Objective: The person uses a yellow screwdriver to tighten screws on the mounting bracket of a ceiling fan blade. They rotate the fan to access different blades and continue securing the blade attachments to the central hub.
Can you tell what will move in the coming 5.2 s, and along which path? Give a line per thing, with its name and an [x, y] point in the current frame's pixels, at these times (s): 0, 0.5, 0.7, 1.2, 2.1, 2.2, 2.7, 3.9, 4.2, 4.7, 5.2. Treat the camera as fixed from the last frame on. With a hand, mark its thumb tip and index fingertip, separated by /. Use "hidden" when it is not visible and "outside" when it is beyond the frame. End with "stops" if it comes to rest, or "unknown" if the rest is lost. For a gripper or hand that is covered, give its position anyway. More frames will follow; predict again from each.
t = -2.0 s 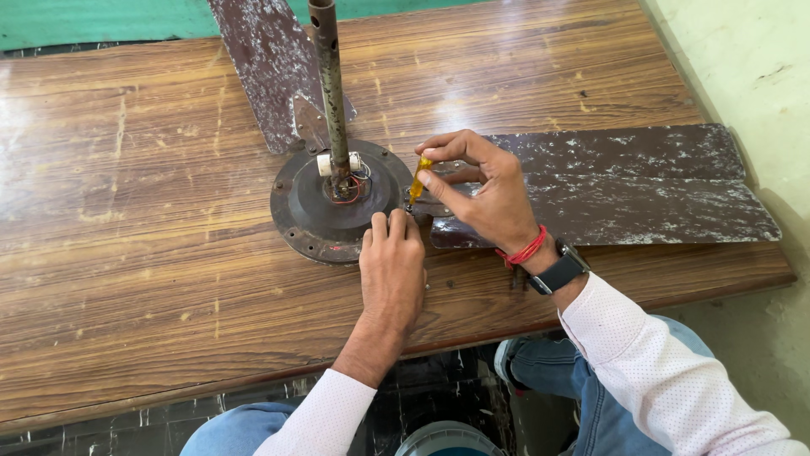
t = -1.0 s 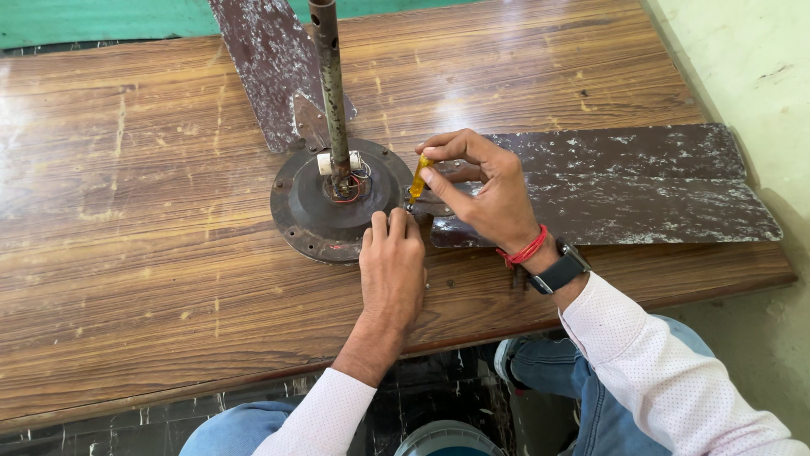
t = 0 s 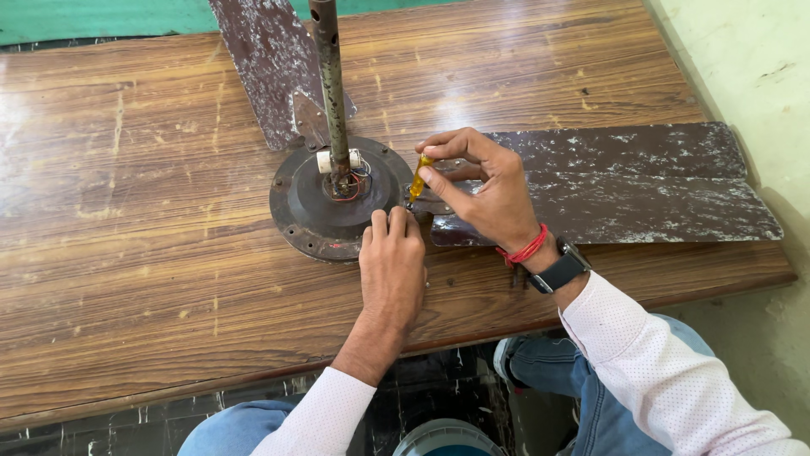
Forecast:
yellow screwdriver: [418, 182] [418, 182] [419, 183] [418, 188] [420, 186] [419, 188] [419, 190] [477, 239] [471, 248] stops
ceiling fan with downrod: [339, 196] [340, 196] [340, 196] [338, 197] [342, 196] [341, 195] [341, 197] [364, 216] [357, 204] [352, 204] [360, 208]
left hand: [410, 259]/[406, 218] [409, 260]/[405, 218] [410, 261]/[405, 219] [403, 253]/[404, 221] [405, 248]/[406, 221] [405, 248]/[406, 222] [405, 254]/[406, 225] [332, 147]/[284, 113] [339, 113]/[337, 101] [322, 123]/[325, 116] [345, 136]/[327, 129]
right hand: [426, 172]/[429, 159] [423, 173]/[429, 154] [422, 174]/[421, 150] [421, 176]/[431, 162] [423, 182]/[426, 163] [422, 181]/[428, 165] [420, 186]/[428, 169] [485, 222]/[490, 198] [477, 234]/[481, 209] stops

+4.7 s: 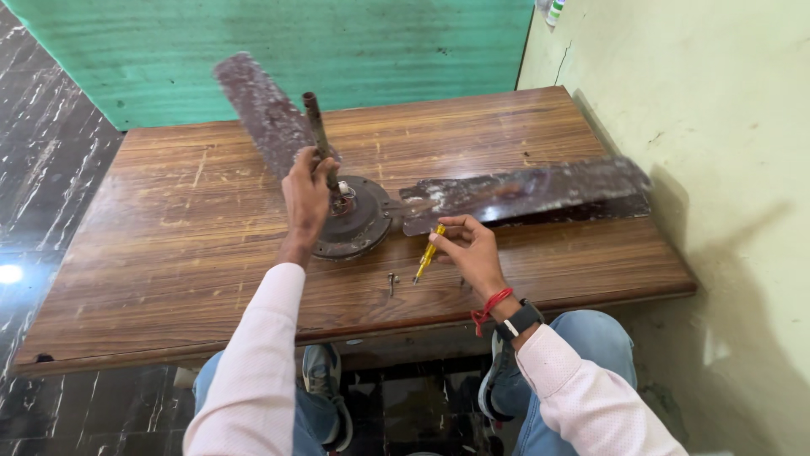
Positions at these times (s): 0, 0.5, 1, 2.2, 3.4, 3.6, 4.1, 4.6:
yellow screwdriver: [429, 252] [428, 254] [432, 267] [429, 228] [405, 198] [405, 197] [395, 191] [390, 199]
ceiling fan with downrod: [344, 215] [349, 218] [333, 211] [309, 201] [323, 191] stops
brown speckled fan blade: [544, 214] [544, 214] [544, 214] [544, 214] [487, 193] [492, 190] [473, 186] [471, 192]
left hand: [327, 158]/[330, 155] [341, 167]/[330, 162] [311, 169]/[297, 157] [352, 230]/[274, 169] [359, 225]/[310, 163] [355, 222]/[307, 161] [365, 215]/[310, 166] [363, 206]/[310, 166]
right hand: [434, 237]/[438, 222] [433, 238]/[435, 224] [432, 250]/[432, 239] [431, 208]/[425, 198] [385, 208]/[385, 179] [387, 209]/[384, 182] [373, 202]/[371, 174] [372, 207]/[368, 181]

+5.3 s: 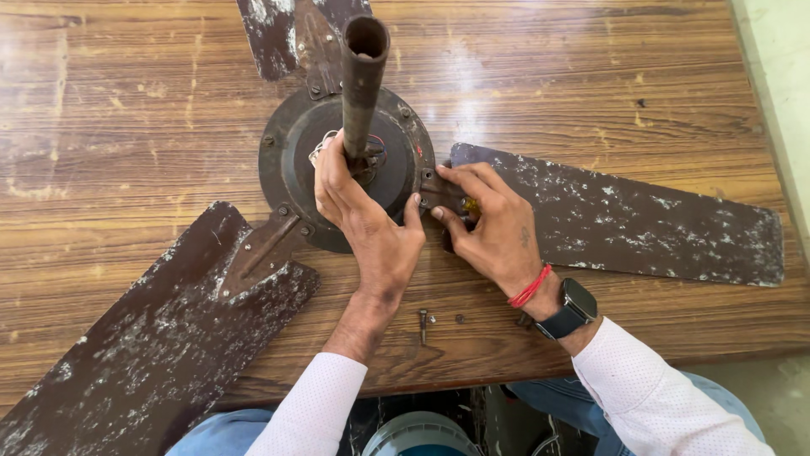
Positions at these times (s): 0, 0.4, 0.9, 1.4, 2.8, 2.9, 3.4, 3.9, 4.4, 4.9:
brown speckled fan blade: [607, 222] [603, 223] [601, 231] stops

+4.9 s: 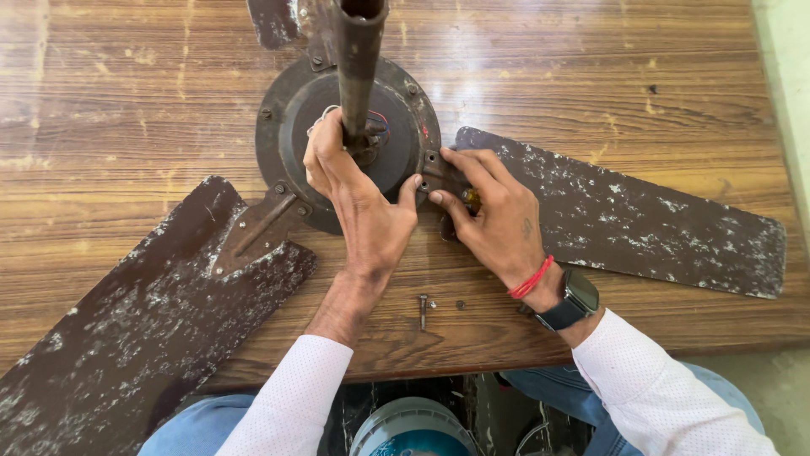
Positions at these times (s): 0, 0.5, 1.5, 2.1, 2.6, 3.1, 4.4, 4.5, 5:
yellow screwdriver: [471, 198] [469, 199] [469, 201] [469, 200] [471, 199] [473, 199] [458, 284] [467, 277] [497, 180]
short silver screw: [433, 304] [433, 304] [433, 304] [433, 304] [433, 304] [433, 304] [427, 304] [428, 293] [446, 163]
right hand: [431, 195]/[443, 147] [430, 197]/[442, 152] [431, 197]/[442, 151] [431, 197]/[444, 153] [430, 197]/[443, 152] [428, 199]/[441, 153] [437, 310]/[433, 299] [439, 299]/[433, 290] [456, 170]/[450, 156]

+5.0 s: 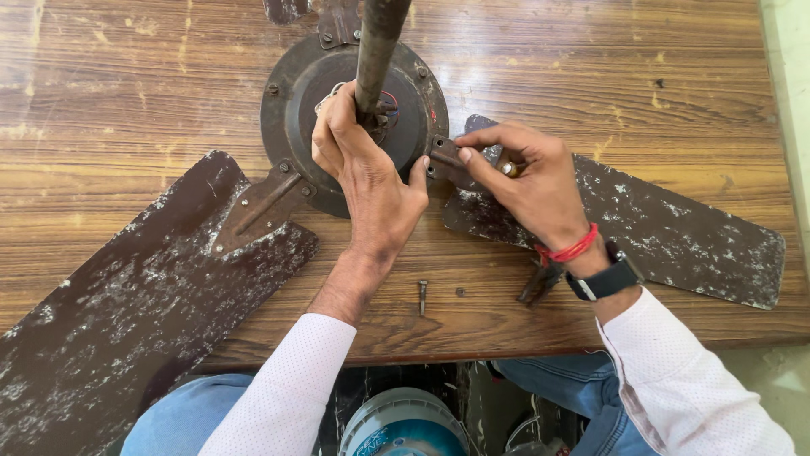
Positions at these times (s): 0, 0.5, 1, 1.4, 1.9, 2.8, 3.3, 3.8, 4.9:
yellow screwdriver: [508, 167] [495, 168] [488, 168] [485, 170] [486, 168] [486, 166] [492, 161] [541, 133] [486, 117]
short silver screw: [457, 147] [446, 142] [438, 144] stops
right hand: [465, 156]/[461, 141] [454, 149]/[448, 130] [448, 150]/[445, 136] [450, 150]/[441, 134] [444, 150]/[451, 140] [445, 147]/[445, 135] [442, 151]/[451, 131] [556, 115]/[548, 59] [488, 121]/[511, 90]

